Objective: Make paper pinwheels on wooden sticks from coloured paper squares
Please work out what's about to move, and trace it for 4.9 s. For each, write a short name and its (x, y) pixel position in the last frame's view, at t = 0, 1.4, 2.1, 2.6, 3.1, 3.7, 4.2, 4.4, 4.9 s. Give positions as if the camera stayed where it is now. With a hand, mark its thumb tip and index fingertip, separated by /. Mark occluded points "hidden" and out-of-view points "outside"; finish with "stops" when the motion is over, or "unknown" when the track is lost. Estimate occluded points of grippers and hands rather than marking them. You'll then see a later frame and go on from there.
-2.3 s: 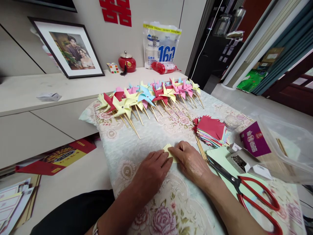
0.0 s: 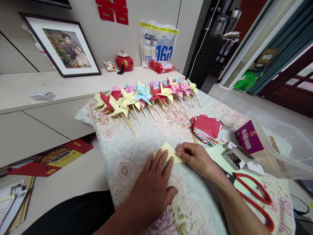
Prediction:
yellow paper square: (169, 153) (165, 152) (164, 152) (167, 152) (166, 152) (165, 152) (167, 152) (167, 152) (169, 142)
left hand: (174, 187)/(173, 160) (177, 187)/(173, 162) (178, 187)/(174, 163) (177, 187)/(175, 163) (178, 187)/(175, 163) (176, 189)/(169, 162) (176, 184)/(170, 162) (174, 181)/(170, 162) (165, 162)/(166, 162)
right hand: (177, 152)/(179, 157) (178, 153)/(182, 159) (175, 153)/(171, 152) (179, 149)/(171, 146) (177, 149)/(170, 146) (176, 155)/(173, 155) (178, 152)/(176, 150) (176, 153)/(176, 151) (175, 145)/(177, 139)

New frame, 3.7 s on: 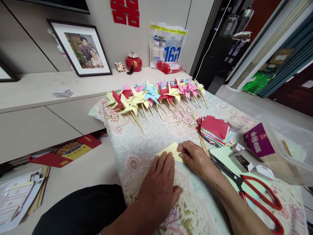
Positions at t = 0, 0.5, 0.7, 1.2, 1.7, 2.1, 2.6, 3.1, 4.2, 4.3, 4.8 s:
yellow paper square: (172, 150) (174, 150) (174, 150) (177, 141) (175, 148) (177, 152) (179, 155) (180, 157) (177, 147) (176, 150) (173, 145)
left hand: (182, 186)/(175, 160) (183, 181)/(177, 160) (181, 179)/(177, 160) (173, 159)/(174, 159) (177, 148)/(178, 149) (178, 154)/(177, 153) (179, 153)/(178, 151) (181, 153)/(177, 152) (174, 148)/(174, 144) (174, 148)/(173, 148) (174, 146)/(170, 149)
right hand: (183, 154)/(179, 153) (185, 150)/(183, 149) (183, 152)/(183, 150) (183, 143)/(184, 138) (180, 147)/(179, 143) (180, 148)/(181, 151) (180, 150)/(179, 148) (182, 152)/(180, 143) (178, 152)/(177, 137) (177, 154)/(175, 139) (177, 149)/(181, 157)

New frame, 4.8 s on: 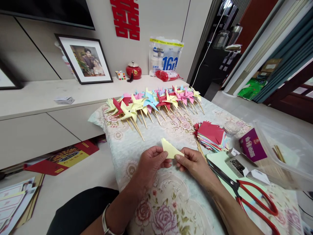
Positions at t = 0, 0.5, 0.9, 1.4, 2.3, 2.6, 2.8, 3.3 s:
left hand: (171, 152)/(167, 154) (174, 154)/(169, 157) (178, 159)/(175, 159) (177, 160)/(175, 162) (174, 155)/(170, 161) (174, 156)/(169, 161) (172, 154)/(169, 156) (169, 154)/(167, 153)
right hand: (174, 155)/(178, 163) (175, 154)/(178, 160) (174, 154)/(180, 161) (176, 155)/(181, 162) (178, 152)/(180, 157) (179, 150)/(180, 155) (176, 153)/(178, 159) (178, 165)/(176, 164)

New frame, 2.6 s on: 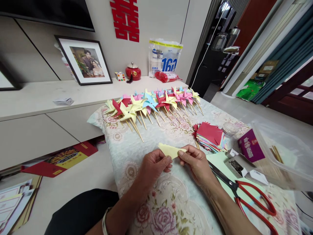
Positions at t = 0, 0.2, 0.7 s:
left hand: (173, 157)/(168, 162) (171, 155)/(169, 157) (168, 155)/(166, 154)
right hand: (178, 151)/(179, 156) (175, 154)/(177, 160) (177, 166)/(175, 165)

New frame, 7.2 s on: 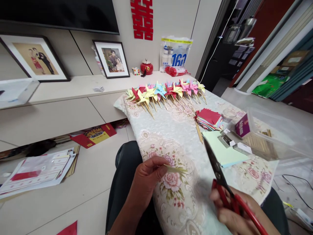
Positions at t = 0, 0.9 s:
yellow paper square: (175, 170) (181, 169)
red-handled scissors: (221, 180) (199, 156)
left hand: (168, 168)/(167, 165) (172, 165)/(175, 158)
right hand: (212, 206)/(206, 194) (186, 173)/(184, 169)

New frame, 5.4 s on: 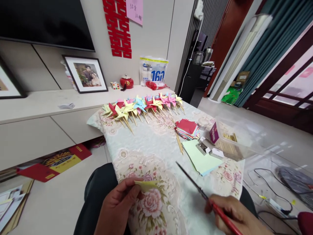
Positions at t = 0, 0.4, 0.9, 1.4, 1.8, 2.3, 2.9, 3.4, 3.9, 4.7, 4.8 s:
yellow paper square: (146, 185) (155, 180) (160, 152) (162, 132) (162, 135) (163, 137) (164, 142) (163, 145) (165, 142) (160, 142) (161, 142)
red-handled scissors: hidden (204, 162) (198, 156) (200, 160) stops
left hand: (141, 186)/(142, 184) (152, 179)/(151, 179) (159, 154)/(157, 148) (162, 133)/(160, 131) (161, 136)/(161, 133) (163, 138)/(163, 133) (160, 138)/(160, 140) (161, 142)/(162, 138) (163, 143)/(165, 137) (159, 138)/(162, 144) (158, 136)/(162, 143)

